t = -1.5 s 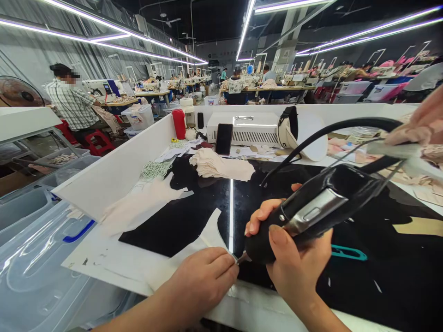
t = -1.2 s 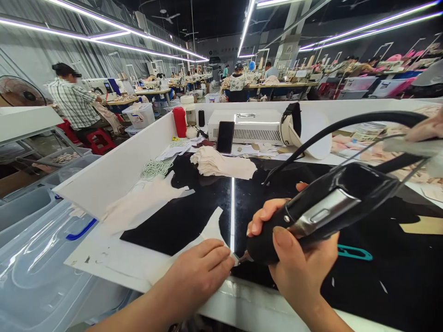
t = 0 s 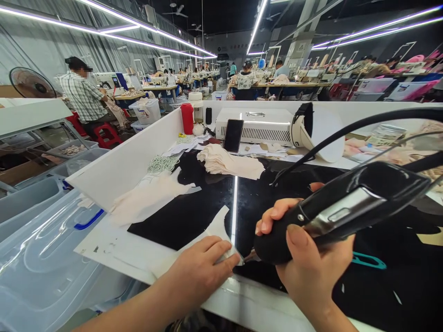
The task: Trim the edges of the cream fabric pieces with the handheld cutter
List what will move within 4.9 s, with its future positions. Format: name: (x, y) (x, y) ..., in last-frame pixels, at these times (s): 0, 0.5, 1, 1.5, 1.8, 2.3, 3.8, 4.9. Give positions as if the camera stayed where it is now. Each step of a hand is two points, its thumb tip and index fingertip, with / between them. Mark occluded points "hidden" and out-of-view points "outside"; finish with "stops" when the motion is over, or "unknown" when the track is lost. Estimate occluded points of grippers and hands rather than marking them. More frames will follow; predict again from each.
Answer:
black handheld cutter: (338, 210) (317, 197) (314, 197) (323, 204) (323, 203) (318, 196) (314, 196) (301, 188)
cream fabric piece: (206, 240) (207, 240) (207, 244) (207, 252) (217, 249) (220, 255) (217, 276) (218, 275)
left hand: (231, 265)/(239, 258) (227, 260)/(239, 257) (230, 265)/(241, 261) (243, 288)/(243, 265) (236, 269)/(237, 260) (230, 269)/(235, 259) (221, 248)/(228, 244) (223, 265)/(230, 250)
right hand: (284, 217)/(312, 189) (269, 205)/(295, 197) (268, 205)/(293, 195) (272, 211)/(301, 184) (273, 211)/(300, 184) (267, 204)/(296, 186) (265, 206)/(287, 194) (255, 196)/(280, 194)

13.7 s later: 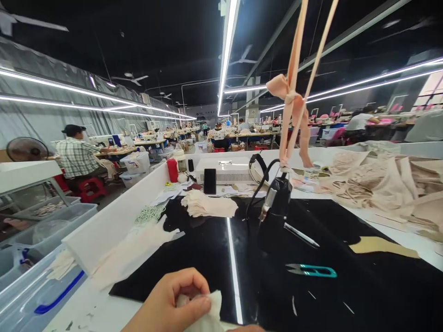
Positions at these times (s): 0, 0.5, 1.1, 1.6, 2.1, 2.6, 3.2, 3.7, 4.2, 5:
cream fabric piece: (206, 314) (202, 242) (206, 203) (209, 204) (207, 202) hidden hidden hidden hidden hidden
cream fabric piece: hidden hidden hidden hidden hidden (148, 252) (148, 252) (145, 252) (143, 250) (172, 291)
left hand: (216, 302)/(202, 306) (192, 222)/(188, 223) (200, 201)/(198, 201) (197, 204)/(198, 204) (181, 207)/(182, 210) (158, 234)/(155, 238) (156, 234)/(153, 230) (153, 238)/(151, 234) (152, 231)/(149, 237) (188, 261)/(181, 270)

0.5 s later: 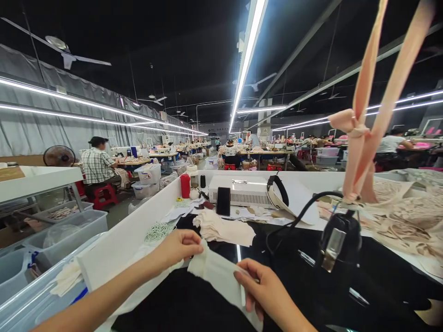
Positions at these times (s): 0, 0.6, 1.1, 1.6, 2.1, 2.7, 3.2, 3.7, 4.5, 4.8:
cream fabric piece: (218, 275) (219, 225) (222, 226) (221, 224) hidden hidden hidden hidden hidden hidden
cream fabric piece: hidden hidden hidden hidden (155, 276) (155, 276) (153, 275) (151, 274) outside outside
left hand: (208, 248)/(202, 249) (213, 222)/(211, 221) (210, 225)/(211, 225) (193, 226)/(194, 230) (166, 256)/(163, 259) (164, 255)/(162, 250) (161, 259)/(159, 254) (162, 251)/(158, 258) (203, 299)/(193, 309) (203, 292)/(197, 308)
right hand: (232, 269)/(233, 278) (228, 229)/(230, 224) (236, 233)/(237, 226) (238, 245)/(224, 235) (216, 304)/(202, 306) (216, 324)/outside (215, 326)/outside (213, 324)/(198, 330) outside outside

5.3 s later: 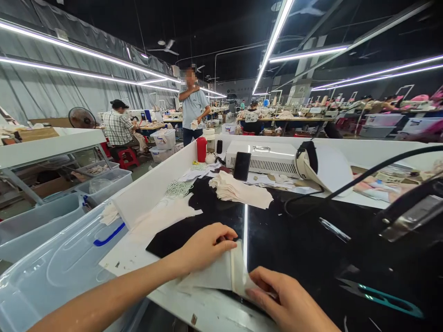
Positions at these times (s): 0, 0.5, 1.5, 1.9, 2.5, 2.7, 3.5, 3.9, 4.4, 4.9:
black handheld cutter: (405, 226) (405, 226) (405, 226) (405, 226) (304, 201) (293, 200) (293, 199) (292, 202) (293, 202) (296, 200)
cream fabric piece: (220, 273) (243, 280) (251, 290) (257, 303) (254, 305) (254, 306) (256, 305) (255, 305) (252, 306) (251, 306)
left hand: (234, 244)/(237, 245) (245, 279)/(250, 276) (248, 282)/(254, 279) (260, 290)/(266, 286) (264, 291)/(263, 278) (266, 293)/(263, 278) (264, 285)/(264, 276) (262, 284)/(264, 277) (257, 285)/(260, 278) (257, 286)/(260, 277)

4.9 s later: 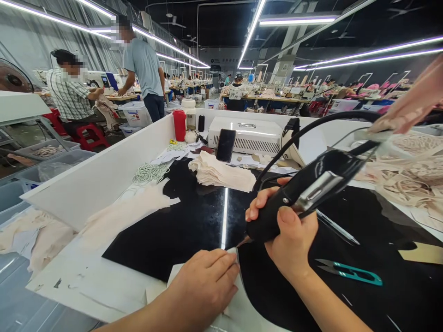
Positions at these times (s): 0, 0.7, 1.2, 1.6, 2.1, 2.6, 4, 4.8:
black handheld cutter: (306, 194) (300, 197) (292, 198) (288, 201) (337, 208) (343, 235) (355, 239) (359, 250)
cream fabric piece: (232, 302) (232, 303) (230, 304) (229, 304) (212, 264) (190, 256) stops
left hand: (239, 280)/(241, 268) (239, 278)/(241, 266) (239, 279)/(240, 265) (239, 282)/(240, 266) (212, 257)/(220, 245) (242, 284)/(242, 288) (243, 289)/(246, 287) (239, 289)/(242, 286)
right hand: (277, 203)/(279, 185) (269, 205)/(274, 192) (262, 204)/(270, 192) (258, 208)/(266, 193) (301, 218)/(299, 198) (308, 250)/(302, 218) (311, 251)/(309, 221) (314, 261)/(312, 230)

